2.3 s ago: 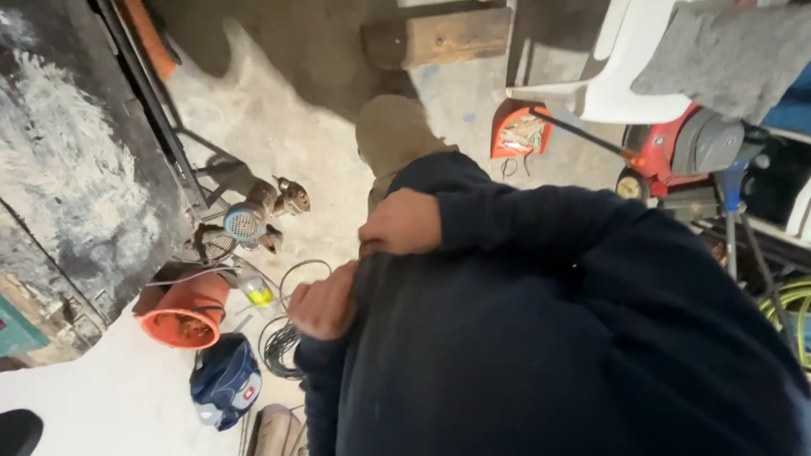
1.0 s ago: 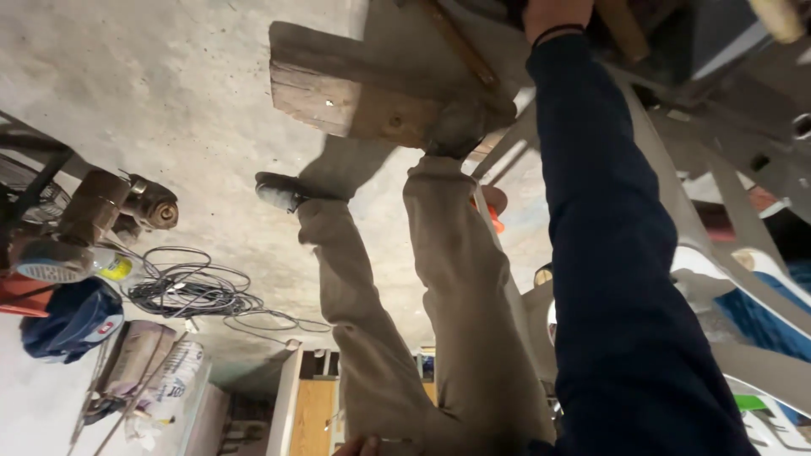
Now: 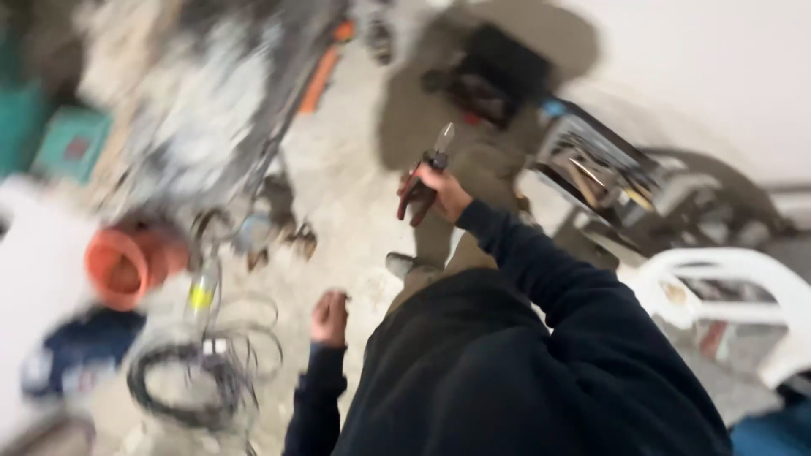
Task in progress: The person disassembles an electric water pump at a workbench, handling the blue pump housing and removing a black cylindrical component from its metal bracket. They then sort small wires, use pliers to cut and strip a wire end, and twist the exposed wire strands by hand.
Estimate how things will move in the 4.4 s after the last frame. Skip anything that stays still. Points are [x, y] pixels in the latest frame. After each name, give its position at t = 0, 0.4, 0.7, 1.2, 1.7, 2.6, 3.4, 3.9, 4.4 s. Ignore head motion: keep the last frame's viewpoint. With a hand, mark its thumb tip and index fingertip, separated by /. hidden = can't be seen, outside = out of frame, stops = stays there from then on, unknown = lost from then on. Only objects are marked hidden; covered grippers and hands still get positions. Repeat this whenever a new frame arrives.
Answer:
red and black cutting pliers: [427, 175] [393, 272] [362, 304] [323, 354] [323, 300] [273, 254] [301, 313] [297, 323] [297, 326]
short yellow-green wire: hidden [324, 315] [312, 343] [307, 347] [281, 345] [251, 383] [243, 401] [233, 419] [233, 415]
left hand: [339, 298]/[348, 304] [307, 329]/[318, 308] [298, 354]/[303, 337] [294, 346]/[298, 338] [291, 348]/[279, 339] [252, 392]/[246, 367] [253, 398]/[232, 401] [259, 408]/[226, 411] [261, 410]/[229, 411]
right hand: [422, 175]/[413, 174] [399, 284]/[378, 273] [364, 317]/[337, 295] [323, 376]/[300, 364] [311, 310]/[316, 296] [307, 283]/[285, 276] [310, 313]/[270, 309] [311, 324]/[257, 315] [315, 332]/[264, 324]

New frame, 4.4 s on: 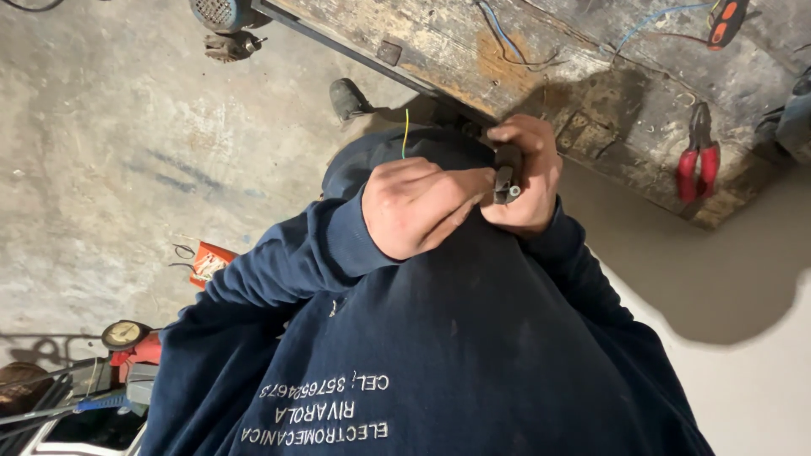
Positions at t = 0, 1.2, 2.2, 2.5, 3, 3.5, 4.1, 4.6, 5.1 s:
red and black cutting pliers: [507, 175] [610, 141] [492, 176] [501, 184] [504, 181] [504, 174] [494, 179] stops
short yellow-green wire: [405, 139] [460, 176] [482, 186] [478, 179] [474, 166] [471, 165] [472, 171] stops
left hand: [472, 201]/[486, 176] [444, 180]/[454, 193] [478, 209]/[469, 206] [453, 196]/[484, 194] [451, 169]/[459, 163] [441, 184]/[463, 179] [447, 192]/[463, 190] [440, 194]/[448, 191] [437, 197]/[443, 196]
right hand: [475, 178]/[501, 132] [590, 149]/[604, 144] [465, 181]/[483, 146] [481, 196]/[479, 161] [486, 202]/[481, 178] [488, 197]/[478, 170] [482, 199]/[467, 146] [489, 194]/[469, 137] [489, 193]/[480, 147]

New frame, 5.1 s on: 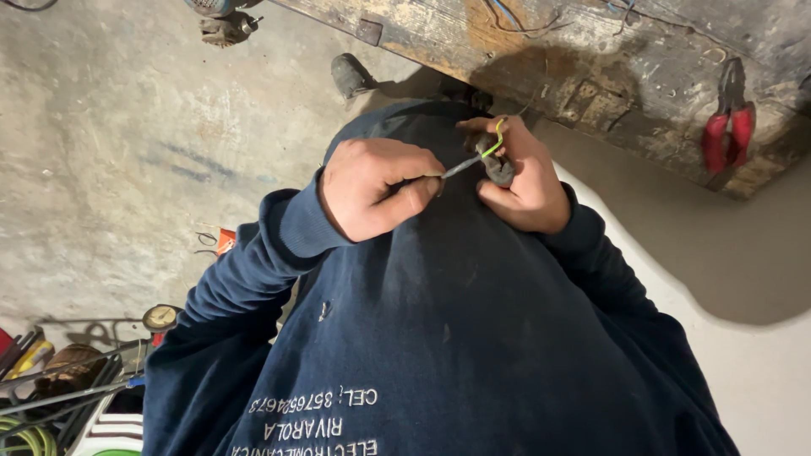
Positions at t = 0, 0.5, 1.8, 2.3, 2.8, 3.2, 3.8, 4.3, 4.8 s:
red and black cutting pliers: [494, 161] [492, 164] [475, 169] [477, 172] [526, 156] [531, 164] [522, 170] [516, 181] [516, 180]
short yellow-green wire: [461, 166] [459, 166] [461, 164] [459, 167] [450, 180] [459, 195] [455, 214] stops
left hand: [427, 189]/[434, 187] [426, 190]/[436, 187] [441, 190]/[447, 184] [436, 197]/[450, 174] [432, 204]/[468, 174] [442, 220]/[464, 209] [445, 232]/[468, 224] [444, 236]/[468, 232] [444, 235]/[457, 236]
right hand: [489, 178]/[476, 130] [486, 180]/[468, 130] [471, 186]/[451, 133] [472, 184]/[456, 127] [533, 148]/[538, 109] [539, 151]/[509, 118] [531, 152]/[497, 123] [526, 158]/[517, 142] [525, 161]/[508, 134]

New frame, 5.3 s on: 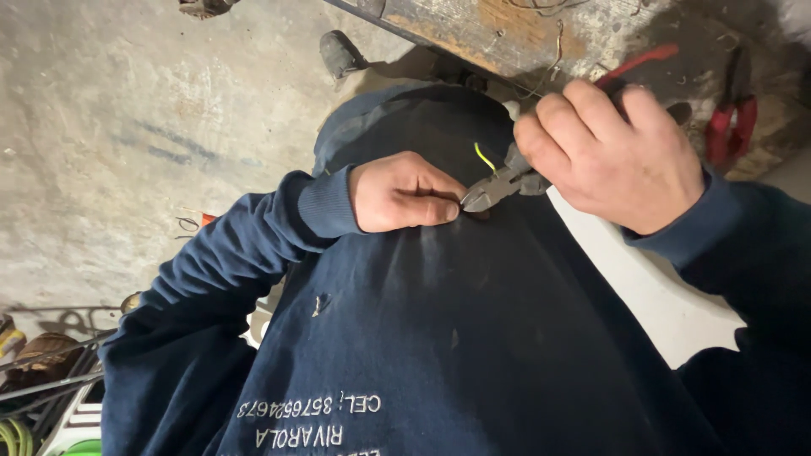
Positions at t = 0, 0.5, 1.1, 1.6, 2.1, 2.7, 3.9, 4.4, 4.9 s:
red and black cutting pliers: [532, 162] [531, 170] [534, 169] [636, 187] [576, 112] [532, 21] [558, 32] stops
short yellow-green wire: [465, 200] [465, 200] [476, 197] [432, 202] [465, 187] [466, 183] [487, 234] [483, 225] [468, 215]
left hand: [454, 215]/[478, 212] [452, 214]/[474, 215] [464, 219]/[472, 210] [414, 213]/[436, 203] [449, 207]/[463, 206] [456, 204]/[450, 198] [474, 251]/[467, 238] [464, 242]/[461, 225] [449, 222]/[440, 208]
right hand: [547, 141]/[528, 104] [542, 135]/[538, 123] [541, 141]/[552, 135] [611, 175]/[610, 163] [554, 109]/[592, 104] [511, 56]/[557, 8] [488, 239]/[509, 224] [501, 228]/[518, 214] [495, 229]/[499, 208]

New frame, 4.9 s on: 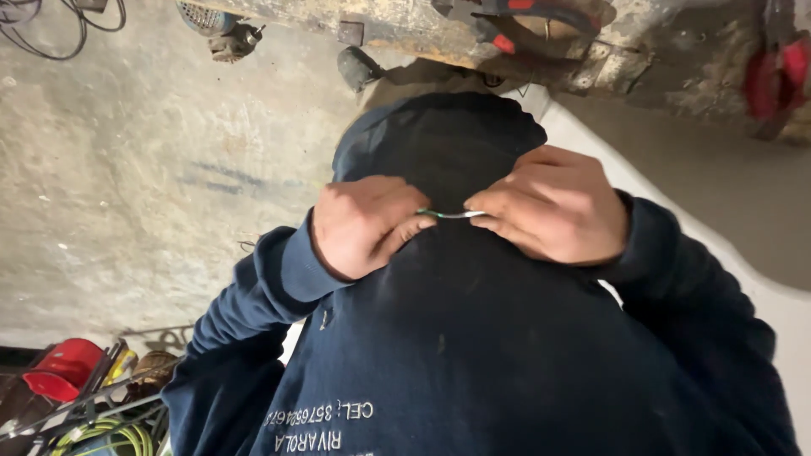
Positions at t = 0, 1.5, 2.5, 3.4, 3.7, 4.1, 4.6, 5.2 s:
short yellow-green wire: [449, 214] [502, 252] [475, 259] [465, 243] [508, 233] [501, 229] [487, 228] [495, 209]
left hand: [430, 223]/[421, 210] [428, 267]/[417, 252] [404, 269]/[399, 253] [415, 236]/[431, 194] [503, 249]/[505, 224] [497, 244]/[490, 225] [463, 243]/[466, 235] [485, 225]/[485, 217]
right hand: [479, 225]/[477, 205] [597, 246]/[621, 243] [548, 264]/[573, 250] [536, 248]/[543, 239] [528, 233]/[533, 220] [506, 222]/[521, 226] [523, 209]/[529, 223] [508, 241]/[506, 185]

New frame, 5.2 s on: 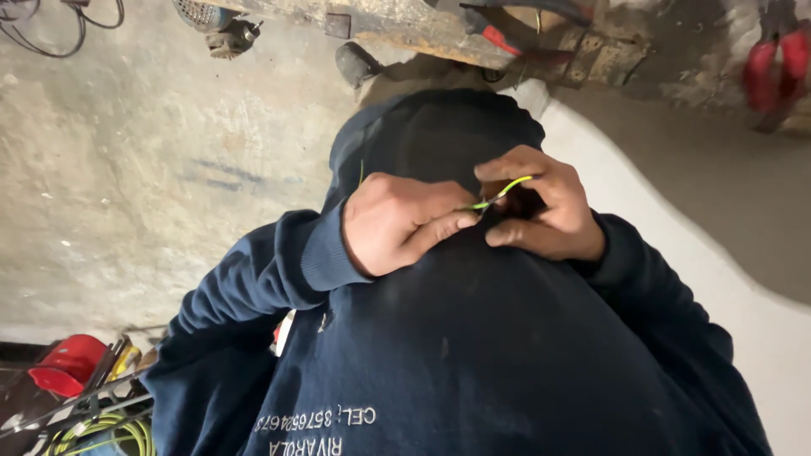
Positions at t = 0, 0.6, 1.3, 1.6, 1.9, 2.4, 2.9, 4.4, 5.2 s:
short yellow-green wire: [479, 206] [474, 236] [451, 224] [458, 220] [460, 222] [448, 221] [447, 211] [479, 223] [465, 226]
left hand: [469, 223]/[469, 215] [463, 249]/[458, 242] [444, 237]/[463, 231] [445, 223]/[448, 239] [453, 233]/[454, 244] [435, 230]/[438, 241] [433, 223]/[440, 227] [474, 236]/[465, 228] [452, 241]/[450, 227]
right hand: [493, 238]/[491, 183] [495, 248]/[504, 232] [581, 130]/[592, 121] [470, 211]/[478, 188] [459, 232]/[469, 213] [607, 217]/[594, 215] [463, 216]/[473, 197] [476, 227]/[489, 209] [555, 213]/[555, 213]

